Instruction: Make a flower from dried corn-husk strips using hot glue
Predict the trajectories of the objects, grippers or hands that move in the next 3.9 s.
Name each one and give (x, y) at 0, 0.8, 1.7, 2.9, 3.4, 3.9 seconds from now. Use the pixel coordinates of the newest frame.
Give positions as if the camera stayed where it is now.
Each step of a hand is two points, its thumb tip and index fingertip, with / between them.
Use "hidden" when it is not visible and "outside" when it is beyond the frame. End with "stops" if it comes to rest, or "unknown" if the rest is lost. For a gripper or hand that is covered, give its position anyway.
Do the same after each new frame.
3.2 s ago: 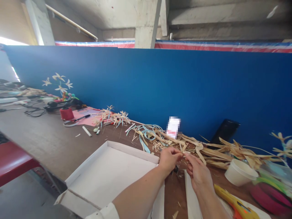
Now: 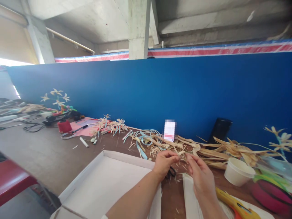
right hand: (189, 156)/(188, 154) (181, 159)/(180, 156) (189, 157)/(187, 154) unknown

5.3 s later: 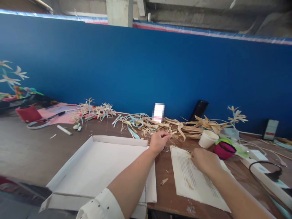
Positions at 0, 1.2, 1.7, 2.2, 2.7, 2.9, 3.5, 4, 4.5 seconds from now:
small corn-husk flower piece: (172, 135) (166, 131) (168, 131) stops
left hand: (171, 136)/(171, 136) (166, 129)/(164, 130) (167, 130)/(164, 131) (168, 132)/(165, 133) (166, 130)/(164, 132) (166, 129)/(163, 131) (167, 131)/(165, 132) stops
right hand: (196, 157)/(194, 159) (168, 133)/(168, 132) (172, 133)/(170, 132) (171, 133)/(169, 131) (173, 132)/(172, 129) (170, 133)/(171, 131) (173, 131)/(171, 130) (173, 130)/(173, 130) (174, 130)/(174, 131)

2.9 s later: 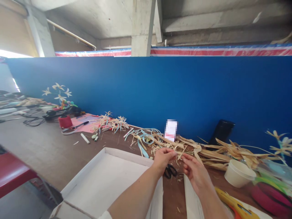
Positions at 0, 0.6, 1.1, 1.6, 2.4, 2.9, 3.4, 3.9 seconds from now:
small corn-husk flower piece: (179, 154) (180, 155) (182, 154) (182, 155) (182, 156) (182, 157) stops
left hand: (177, 152)/(175, 153) (179, 154)/(177, 155) (180, 155)/(178, 155) (180, 156)/(178, 154) (180, 156)/(179, 155) (181, 156)/(181, 156) (182, 157)/(182, 157) (183, 159)/(181, 157)

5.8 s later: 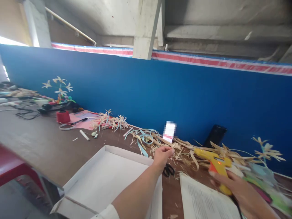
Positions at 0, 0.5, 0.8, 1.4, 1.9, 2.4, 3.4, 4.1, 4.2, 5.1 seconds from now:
yellow hot glue gun: hidden (187, 145) (189, 148) (186, 151) stops
small corn-husk flower piece: (174, 150) (167, 141) (167, 140) (169, 142) stops
left hand: (174, 150)/(173, 151) (168, 142)/(167, 144) (169, 140)/(167, 141) (170, 142)/(169, 144) stops

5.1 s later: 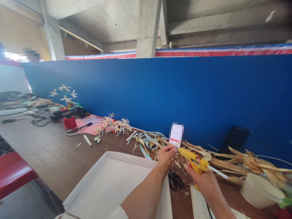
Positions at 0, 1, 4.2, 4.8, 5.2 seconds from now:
yellow hot glue gun: (194, 161) (194, 160) (197, 160) (203, 159) (206, 163)
right hand: (186, 165)/(187, 166) (186, 164)/(187, 166) (190, 163)/(190, 165) (194, 160)/(195, 164) (197, 163)/(200, 172)

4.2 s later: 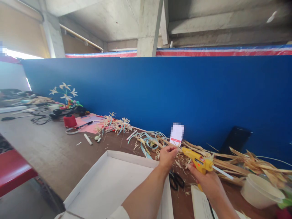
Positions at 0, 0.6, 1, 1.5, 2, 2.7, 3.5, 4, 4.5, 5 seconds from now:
yellow hot glue gun: (199, 161) (204, 159) (208, 163) (205, 164) (205, 164) (204, 164) (237, 185) outside outside outside
small corn-husk flower piece: (178, 148) (179, 146) (180, 148) (181, 149) (181, 149) (182, 149) (183, 149) (183, 150) (184, 151) (188, 153)
left hand: (179, 149)/(179, 150) (179, 149)/(179, 150) (180, 150)/(180, 150) (182, 152)/(182, 152) (182, 152)/(182, 152) (182, 152)/(181, 152) (182, 152)/(182, 152) (183, 153)/(182, 153) (184, 154)/(183, 154) (185, 155)/(184, 155)
right hand: (191, 163)/(191, 165) (195, 160)/(196, 164) (198, 163)/(201, 172) (196, 166)/(198, 172) (197, 164)/(198, 171) (196, 165)/(197, 172) (219, 181)/(221, 184) outside (254, 208)/(266, 217) (193, 153)/(192, 155)

